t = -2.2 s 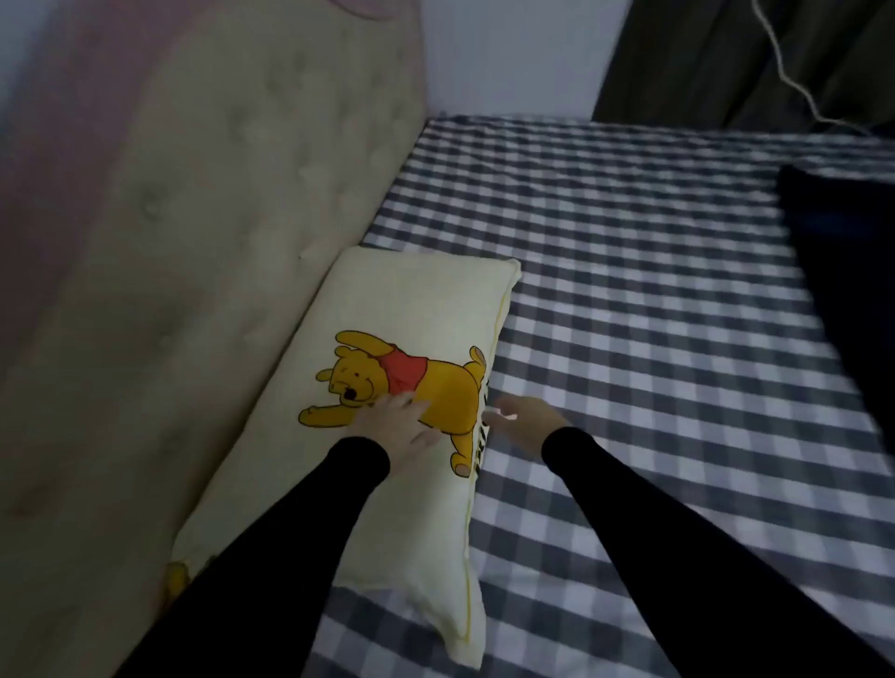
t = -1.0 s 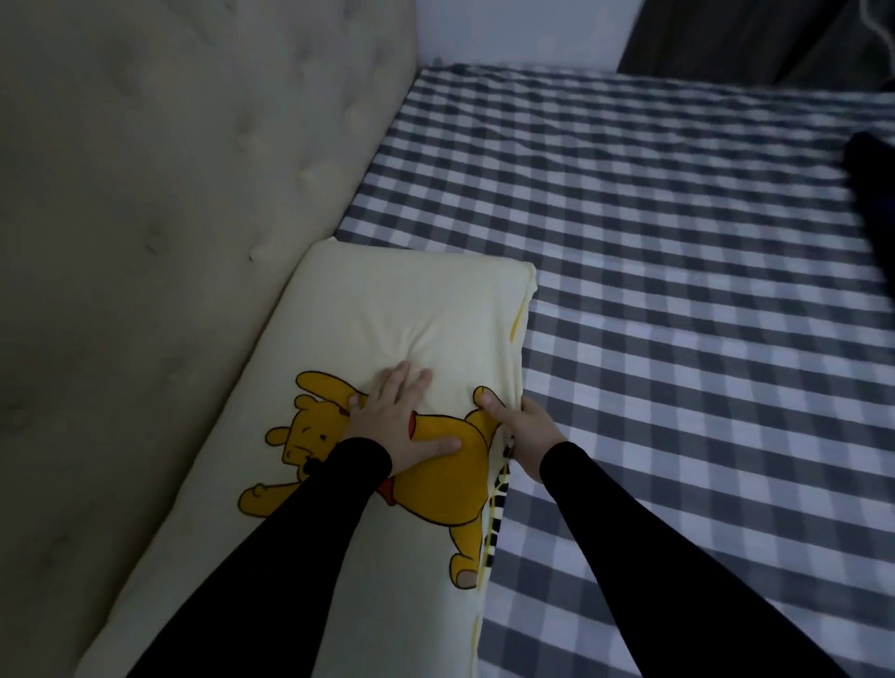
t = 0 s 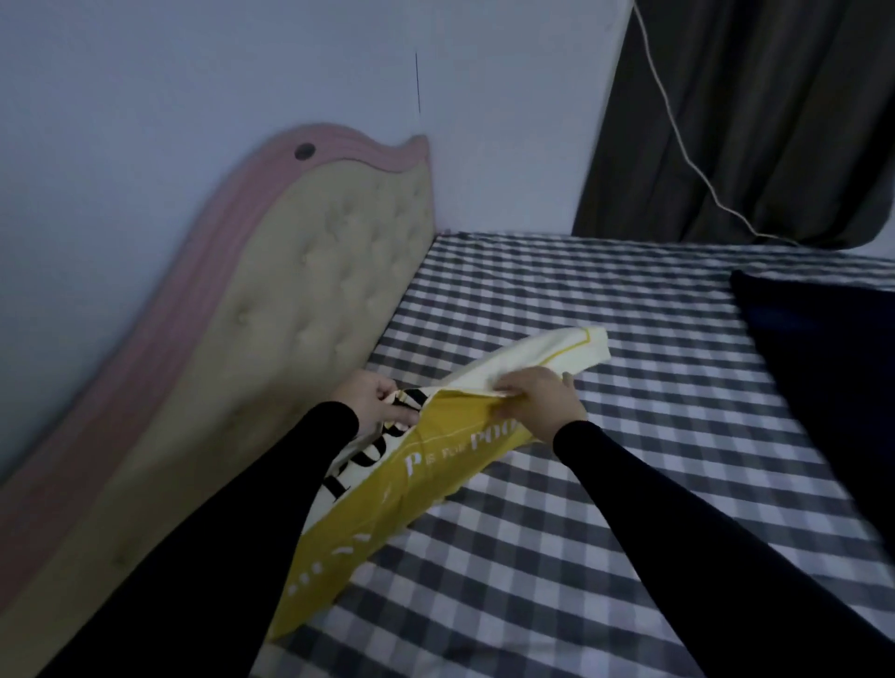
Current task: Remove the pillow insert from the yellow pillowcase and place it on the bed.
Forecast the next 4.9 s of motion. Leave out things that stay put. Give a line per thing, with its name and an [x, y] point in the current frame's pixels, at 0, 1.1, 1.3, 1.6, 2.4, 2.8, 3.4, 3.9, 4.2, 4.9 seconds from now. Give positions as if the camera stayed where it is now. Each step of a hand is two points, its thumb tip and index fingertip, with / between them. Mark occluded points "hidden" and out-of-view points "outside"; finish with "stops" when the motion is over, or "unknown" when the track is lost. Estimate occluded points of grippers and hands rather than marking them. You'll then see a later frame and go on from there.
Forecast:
yellow Winnie the Pooh pillowcase: [413, 461] [431, 437] [439, 450] [430, 451] [465, 389] [479, 434] [458, 491] [424, 509] [435, 525] [426, 537]
white pillow insert: hidden hidden hidden hidden [618, 310] [600, 378] [552, 453] [524, 467] [534, 479] [498, 479]
left hand: [425, 426]/[401, 418] [483, 379]/[485, 322] [515, 412]/[489, 329] [495, 402]/[476, 360] [527, 272]/[466, 167] [498, 344]/[453, 254] [474, 276]/[451, 261] [419, 261]/[387, 220] [455, 334]/[435, 307] [364, 276]/[364, 300]
right hand: [495, 412]/[495, 387] [515, 346]/[514, 306] [522, 349]/[517, 313] [527, 332]/[532, 312] [498, 141]/[522, 144] [514, 310]/[539, 224] [476, 345]/[495, 279] [440, 274]/[477, 289] [444, 281]/[465, 290] [428, 335]/[462, 337]

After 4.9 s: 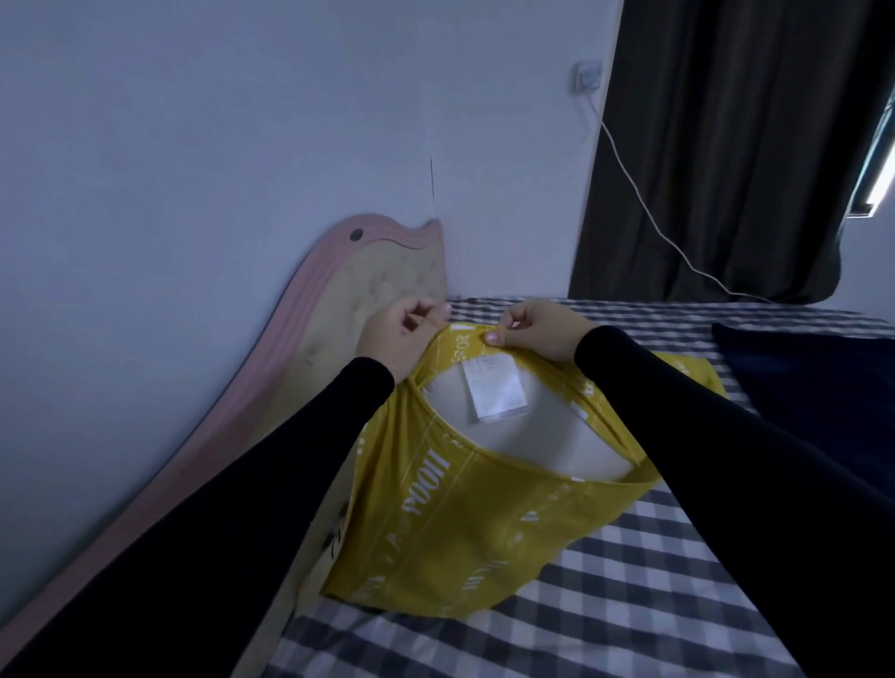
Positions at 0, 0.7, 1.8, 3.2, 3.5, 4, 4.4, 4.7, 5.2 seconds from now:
yellow Winnie the Pooh pillowcase: [475, 503] [485, 491] [464, 462] [459, 495] [449, 496] [465, 503] [462, 496] [454, 466] [613, 429]
white pillow insert: [531, 431] [523, 411] [481, 379] [463, 399] [454, 386] [408, 378] [411, 373] [399, 323] [463, 345]
left hand: [444, 303]/[443, 318] [492, 418]/[468, 345] [506, 363]/[474, 333] [515, 414]/[500, 351] [484, 403]/[466, 349] [571, 389]/[527, 313] [554, 374]/[511, 325] [538, 297]/[497, 270] [478, 286]/[447, 280]
right hand: [481, 341]/[502, 341] [487, 334]/[494, 346] [488, 316]/[487, 324] [589, 331]/[586, 355] [574, 335]/[578, 369] [561, 339]/[538, 344] [521, 436]/[538, 380] [509, 390]/[537, 330] [552, 339]/[569, 302]

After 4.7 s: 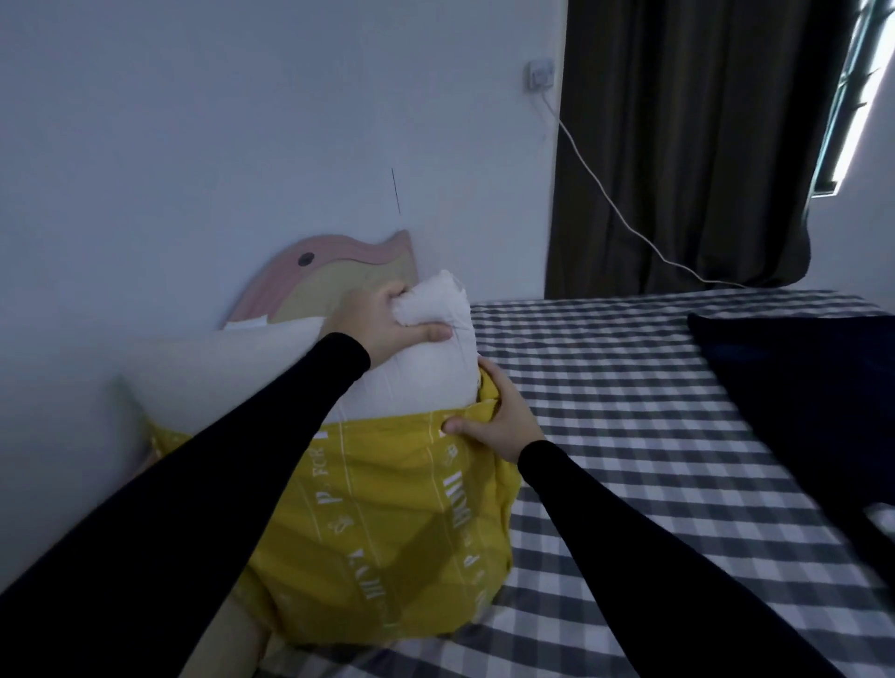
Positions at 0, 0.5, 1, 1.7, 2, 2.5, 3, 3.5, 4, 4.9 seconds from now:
yellow Winnie the Pooh pillowcase: [385, 517] [554, 460] [575, 576] [582, 550] [600, 533] [590, 557] [559, 573] [570, 559] [564, 522] [546, 531]
white pillow insert: [308, 370] [391, 382] [427, 544] [429, 519] [432, 498] [399, 547] [390, 568] [404, 540] [411, 478] [407, 495]
left hand: [456, 330]/[418, 301] [399, 319]/[372, 313] [473, 560]/[459, 475] [485, 515]/[455, 469] [476, 476]/[435, 453] [431, 503]/[393, 488] [451, 542]/[443, 474] [447, 508]/[436, 479] [453, 547]/[440, 510] [420, 646]/[405, 548]
right hand: [441, 428]/[472, 358] [483, 370]/[504, 324] [480, 501]/[501, 473] [504, 475]/[537, 467] [535, 447]/[576, 441] [528, 465]/[577, 473] [479, 485]/[493, 452] [528, 510]/[525, 467] [499, 563]/[507, 528] [485, 670]/[471, 564]

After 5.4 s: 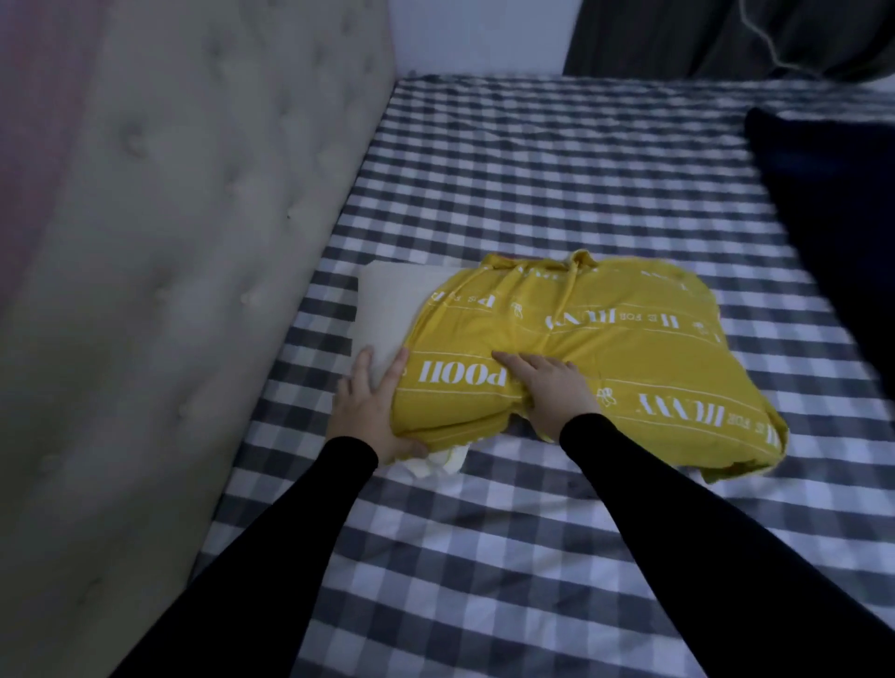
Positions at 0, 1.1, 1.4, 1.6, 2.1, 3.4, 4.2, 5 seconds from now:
yellow Winnie the Pooh pillowcase: [587, 356] [648, 327] [644, 318] [622, 313] [593, 295] [667, 305] [704, 315] [665, 312]
white pillow insert: [392, 308] [295, 318] [289, 315] [309, 302] [351, 274] [369, 300] [428, 316] [391, 326]
left hand: [429, 451]/[401, 346] [440, 373]/[390, 268] [434, 330]/[379, 265] [417, 348]/[357, 261] [409, 309]/[376, 258] [445, 293]/[428, 221] [455, 289]/[439, 265] [495, 331]/[469, 239]
right hand: [520, 398]/[498, 341] [474, 317]/[497, 265] [463, 330]/[487, 244] [455, 320]/[477, 237] [450, 300]/[469, 232] [464, 275]/[491, 224] [565, 306]/[574, 243] [501, 310]/[520, 252]

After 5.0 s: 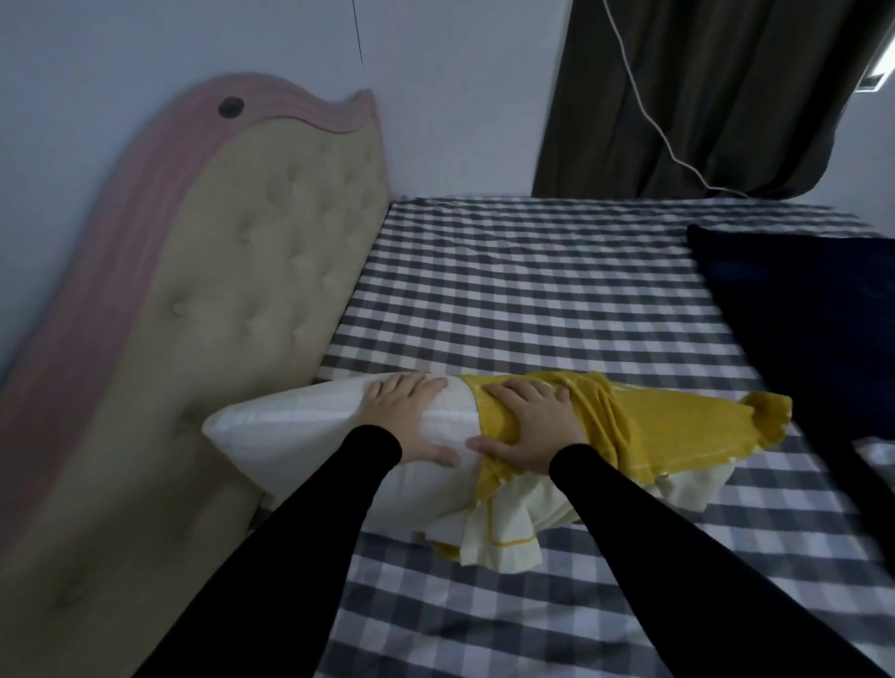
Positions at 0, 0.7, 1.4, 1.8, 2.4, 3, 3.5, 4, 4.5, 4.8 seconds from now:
yellow Winnie the Pooh pillowcase: [601, 440] [613, 448] [609, 465] [615, 455] [631, 459] [683, 522] [656, 555] [645, 535] [650, 522] [652, 523]
white pillow insert: [378, 454] [400, 452] [375, 452] [378, 444] [360, 459] [356, 435] [341, 508] [340, 504] [359, 494] [366, 497]
left hand: [464, 458]/[443, 375] [461, 401]/[442, 396] [445, 406]/[449, 366] [525, 444]/[498, 368] [515, 424]/[488, 406] [516, 397]/[492, 384] [482, 456]/[458, 429] [538, 475]/[513, 404] [530, 460]/[507, 426] [518, 452]/[493, 431]
right hand: [468, 441]/[485, 384] [571, 379]/[564, 377] [543, 453]/[550, 378] [552, 428]/[554, 378] [575, 396]/[562, 388] [654, 403]/[634, 383] [583, 432]/[582, 412] [577, 428]/[588, 402] [596, 432]/[605, 416] [617, 438]/[633, 433]

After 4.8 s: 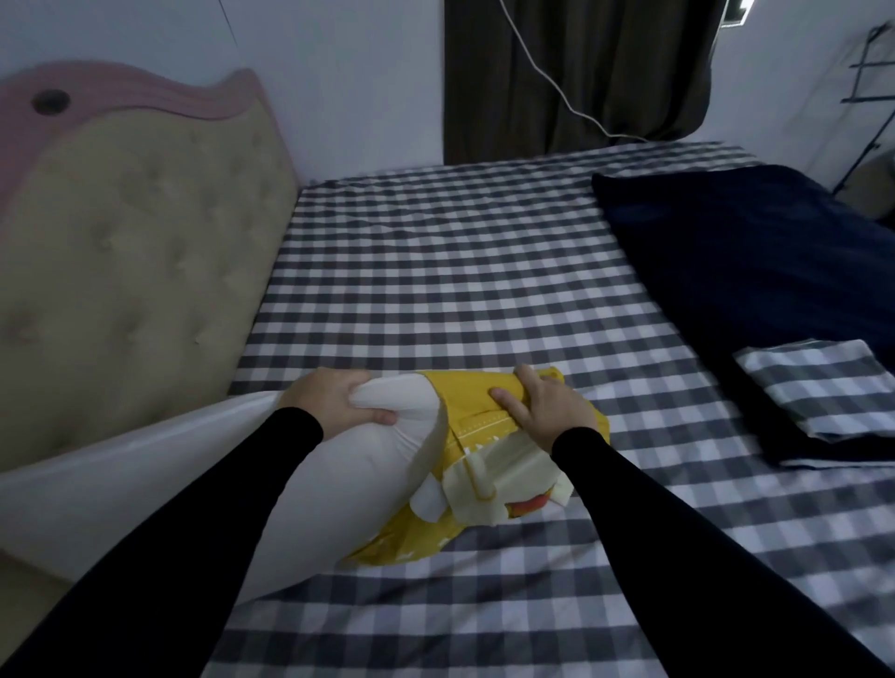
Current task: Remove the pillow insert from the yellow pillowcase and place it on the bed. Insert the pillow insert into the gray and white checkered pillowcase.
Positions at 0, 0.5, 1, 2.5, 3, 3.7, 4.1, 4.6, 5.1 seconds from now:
yellow Winnie the Pooh pillowcase: [489, 459] [500, 457] [491, 463] [515, 496] [491, 460] stops
white pillow insert: [245, 489] [238, 492] [247, 474] [308, 465] [303, 457] [283, 400] [275, 414] [235, 407] [275, 490]
left hand: [399, 418]/[378, 402] [391, 421]/[376, 400] [445, 400]/[413, 349] [426, 375]/[396, 350] [474, 381]/[449, 343] [274, 237]/[241, 225] [214, 366]/[171, 337] [135, 353]/[93, 368] [254, 469]/[234, 443]
right hand: [495, 387]/[518, 381] [521, 388]/[543, 406] [472, 365]/[483, 353] [484, 396]/[513, 374] [483, 420]/[512, 372] [517, 299]/[528, 308] [454, 342]/[454, 359] [321, 338]/[367, 319] [278, 493]/[328, 423]

